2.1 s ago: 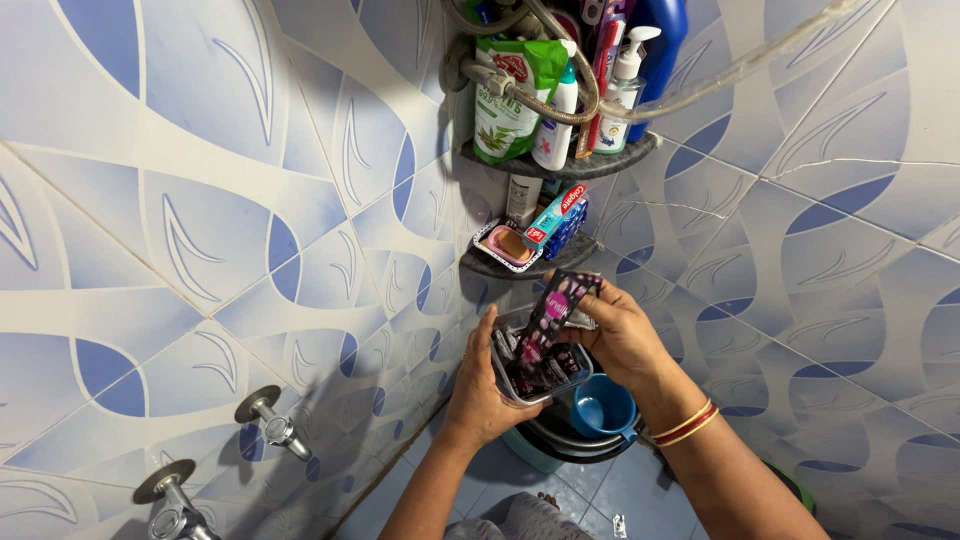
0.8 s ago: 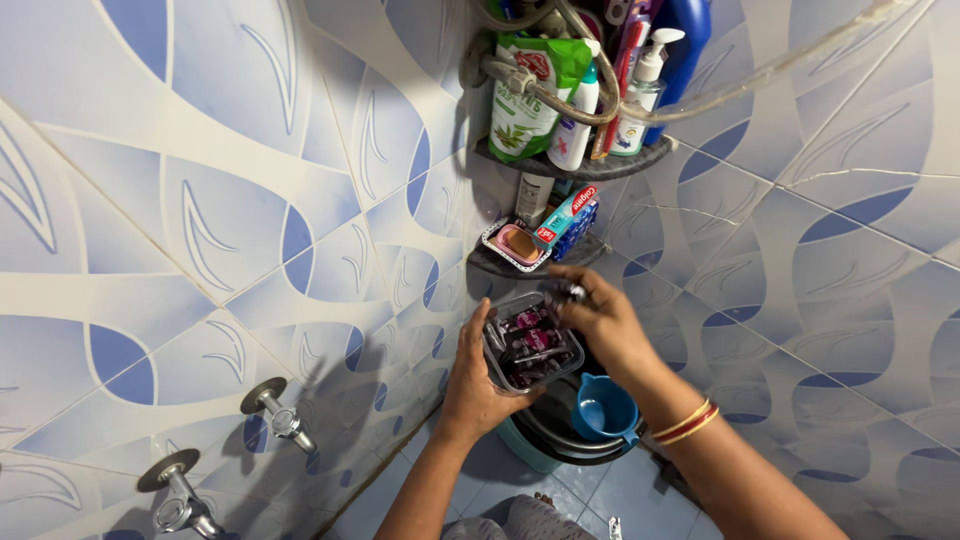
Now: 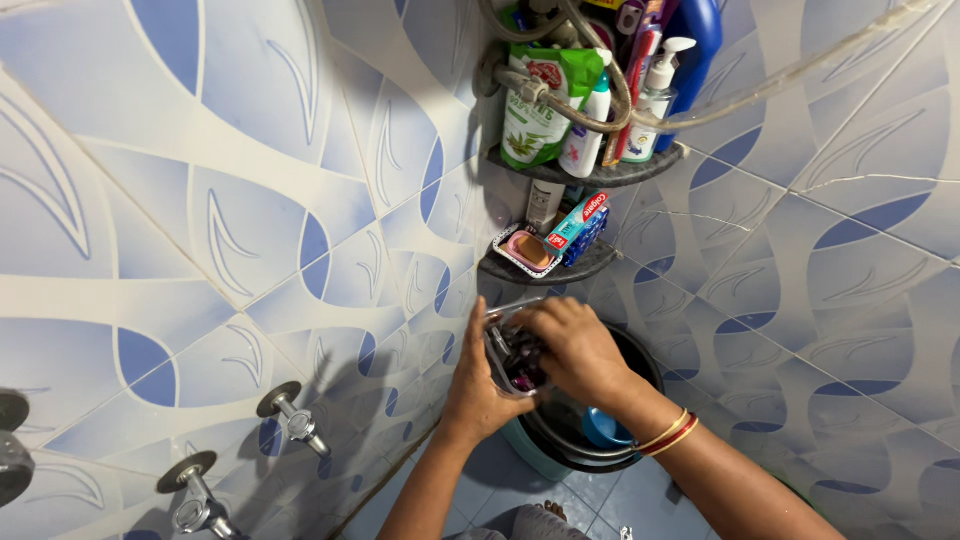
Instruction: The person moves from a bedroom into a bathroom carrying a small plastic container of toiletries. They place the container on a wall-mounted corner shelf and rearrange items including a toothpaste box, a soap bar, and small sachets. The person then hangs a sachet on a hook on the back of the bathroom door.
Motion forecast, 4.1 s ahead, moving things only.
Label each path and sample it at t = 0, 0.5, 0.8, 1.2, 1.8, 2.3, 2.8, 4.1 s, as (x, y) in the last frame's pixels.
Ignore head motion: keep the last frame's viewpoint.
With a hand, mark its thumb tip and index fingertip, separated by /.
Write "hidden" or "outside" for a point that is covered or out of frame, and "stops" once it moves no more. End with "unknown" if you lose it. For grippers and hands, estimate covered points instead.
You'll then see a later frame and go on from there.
clear plastic container: (514, 351) (532, 351) (512, 348) (521, 350) (518, 340) (510, 324) (489, 315) (506, 314)
strip of black and pink shampoo sachets: (519, 355) (543, 319) (510, 356) (519, 347) (515, 338) (508, 324) (488, 315) (505, 314)
Colgate toothpaste box: (576, 222) (576, 222) (576, 222) (576, 222) (576, 222) (576, 222) (576, 222) (602, 293)
left hand: (547, 395)/(475, 298) (547, 397)/(473, 302) (543, 393)/(475, 301) (546, 400)/(489, 308) (538, 387)/(469, 304) (526, 367)/(470, 302) (511, 354)/(445, 313) (526, 356)/(462, 311)
right hand: (549, 357)/(517, 316) (559, 307)/(554, 264) (539, 375)/(509, 318) (525, 375)/(510, 358) (566, 345)/(556, 331) (555, 319)/(542, 318) (567, 269)/(568, 270) (584, 303)/(594, 301)

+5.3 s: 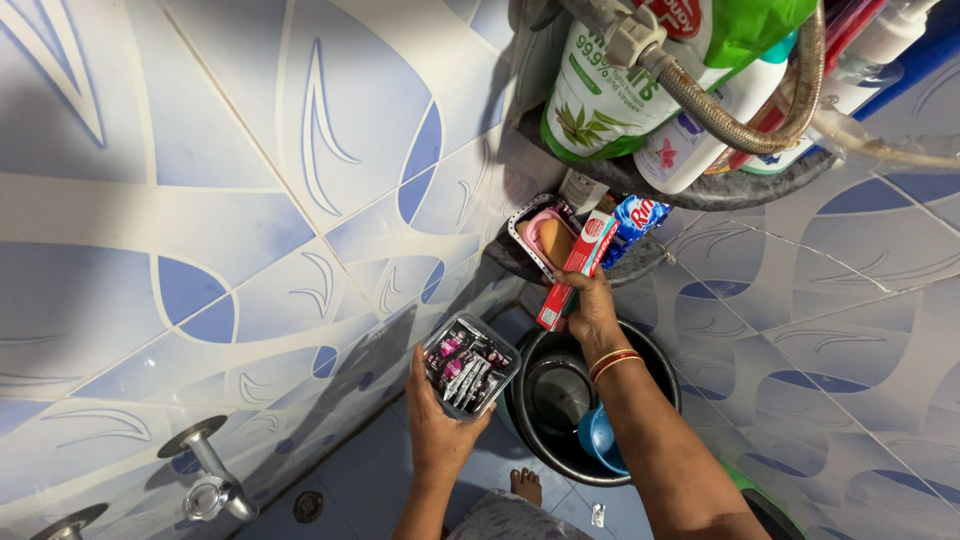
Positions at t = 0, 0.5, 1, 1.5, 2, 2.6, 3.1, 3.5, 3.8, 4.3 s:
clear plastic container: (470, 366) (463, 354) (541, 246) (547, 231) (538, 238) stops
strip of black and pink shampoo sachets: (466, 366) (460, 356) (543, 245) (551, 227) stops
Colgate toothpaste box: (576, 270) (589, 288) (694, 464) (717, 485) (648, 405) (657, 382) (684, 305) (678, 270) (671, 268) (667, 262)
soap dish with orange soap bar: (549, 237) (556, 251) (651, 412) (672, 436) (611, 354) (591, 318) (650, 247) (645, 229) (635, 227) (630, 218)
left hand: (494, 402)/(415, 346) (486, 389)/(410, 335) (557, 286)/(506, 213) (561, 276)/(509, 200) (569, 366)/(560, 342) (533, 320)/(538, 324) (612, 269)/(600, 268) (614, 235)/(605, 239) (593, 243)/(597, 252) (580, 241)/(585, 250)
right hand: (559, 276)/(573, 255) (572, 294)/(578, 263) (677, 469)/(676, 428) (695, 499)/(695, 450) (628, 411)/(630, 359) (638, 388)/(645, 336) (665, 308)/(671, 280) (666, 266)/(672, 241) (658, 260)/(667, 244) (657, 260)/(662, 242)

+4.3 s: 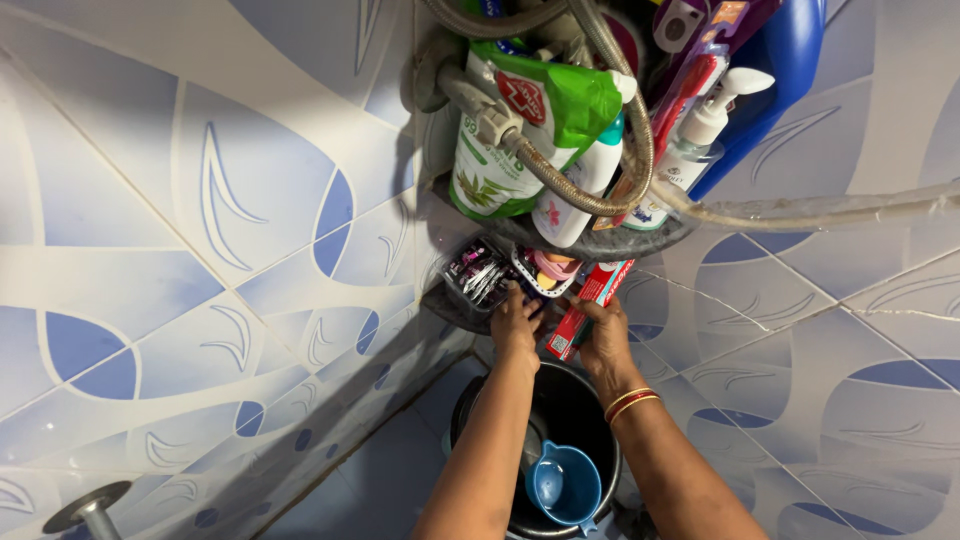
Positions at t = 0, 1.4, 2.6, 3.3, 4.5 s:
Colgate toothpaste box: (586, 305) (445, 248) (467, 248) (454, 241) (466, 244)
left hand: (509, 284)/(518, 292) (445, 255)/(429, 241) (445, 311)/(421, 283) (443, 316)/(421, 267) (459, 297)/(438, 242)
right hand: (576, 303)/(582, 285) (480, 337)/(487, 288) (478, 339)/(490, 286) (466, 322)/(485, 271) (472, 334)/(486, 282)

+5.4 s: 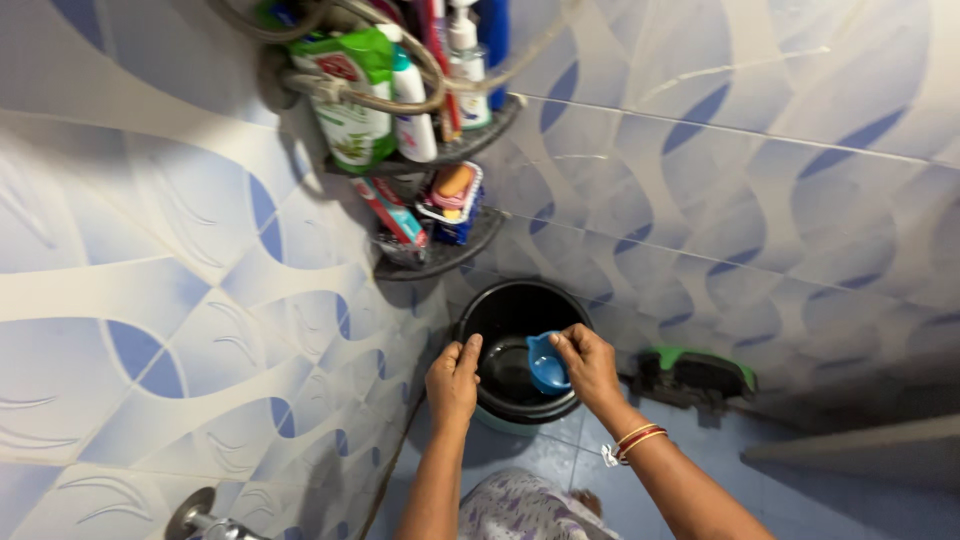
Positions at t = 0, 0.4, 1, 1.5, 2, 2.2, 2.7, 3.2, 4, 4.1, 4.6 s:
Colgate toothpaste box: (390, 212) (390, 212) (390, 212) (385, 203) (382, 207) (375, 207) (537, 303) (845, 430) outside outside outside
left hand: (477, 337)/(474, 370) (599, 396)/(601, 402) (597, 407)/(589, 402) (398, 213)/(366, 209) (384, 194)/(365, 201) (377, 196)/(359, 203) (527, 293)/(519, 276) (873, 384)/(845, 351) outside outside outside
right hand: (554, 335)/(564, 349) (680, 402)/(678, 398) (697, 463)/(684, 445) (588, 377)/(584, 367) (612, 355)/(611, 348) (592, 343)/(592, 334) (568, 339)/(560, 323) (879, 472)/(852, 471) outside outside outside

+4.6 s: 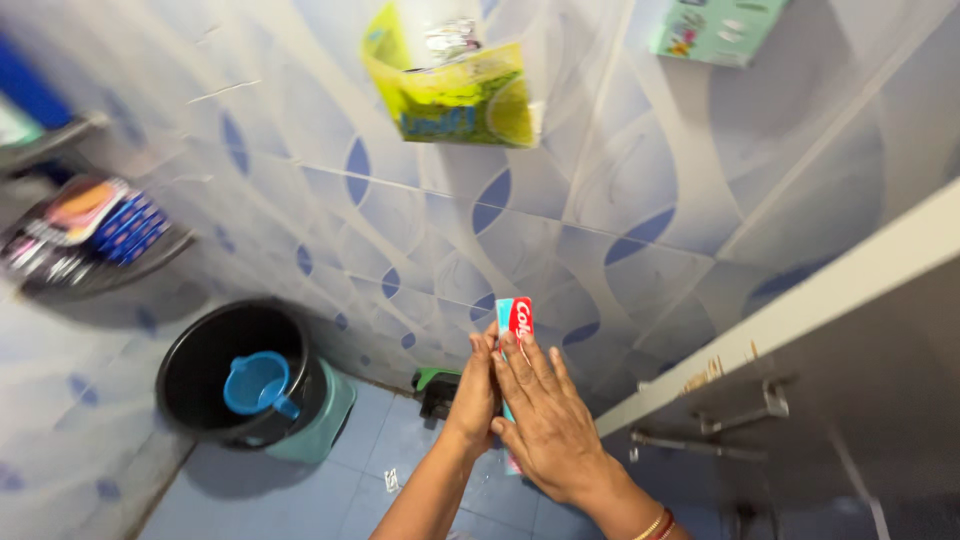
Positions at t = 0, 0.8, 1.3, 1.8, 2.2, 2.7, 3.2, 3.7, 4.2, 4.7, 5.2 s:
Colgate toothpaste box: (516, 375) outside outside outside outside outside (818, 538) (800, 524) (801, 526) (797, 523) (645, 460)
left hand: (474, 335)/(517, 318) (567, 473)/(553, 459) outside/(623, 528) outside outside/(638, 526) (689, 511)/(646, 489) (694, 492)/(647, 468) (691, 476)/(644, 450) (695, 475)/(648, 449) (695, 476)/(645, 443) (607, 467)/(577, 433)
right hand: (495, 425)/(497, 350) (546, 407)/(528, 407) (651, 440)/(605, 419) (667, 483)/(605, 447) (710, 476)/(631, 430) (708, 452)/(631, 399) (751, 464)/(656, 404) (743, 456)/(654, 394) (743, 458)/(650, 395) (743, 454)/(649, 391) (703, 447)/(623, 367)

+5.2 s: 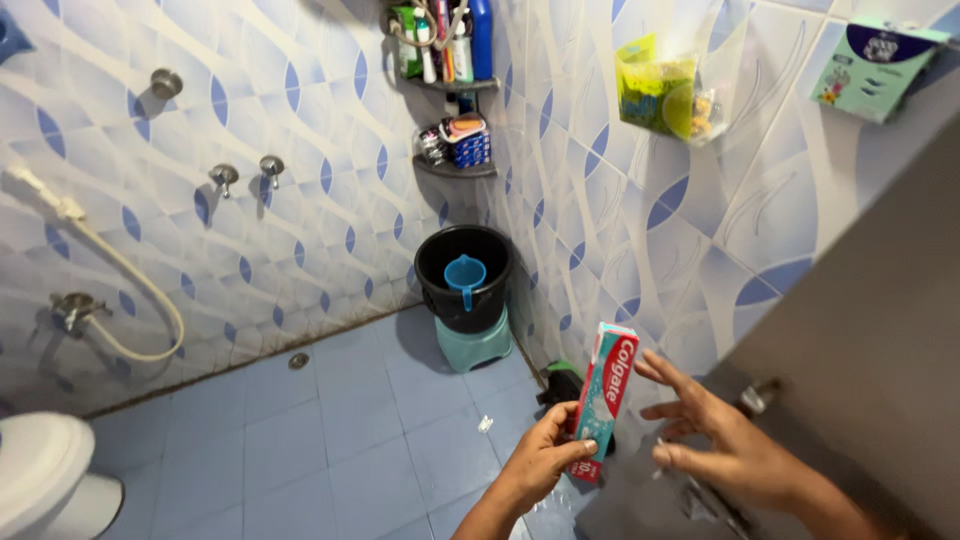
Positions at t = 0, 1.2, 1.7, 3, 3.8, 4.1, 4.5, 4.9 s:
Colgate toothpaste box: (603, 401) (480, 287) (480, 284) (446, 154) (403, 115) (417, 116) (422, 121) (412, 121)
left hand: (590, 449)/(591, 415) (473, 317)/(491, 291) (475, 316)/(493, 289) (455, 171)/(457, 170) (417, 132)/(415, 133) (429, 126)/(422, 125) (434, 134)/(426, 133) (419, 138)/(416, 136)
right hand: (663, 459)/(649, 356) (497, 319)/(520, 296) (495, 316)/(518, 295) (460, 202)/(475, 181) (404, 161)/(414, 142) (421, 157)/(430, 137) (421, 164)/(433, 144) (416, 151)/(427, 138)

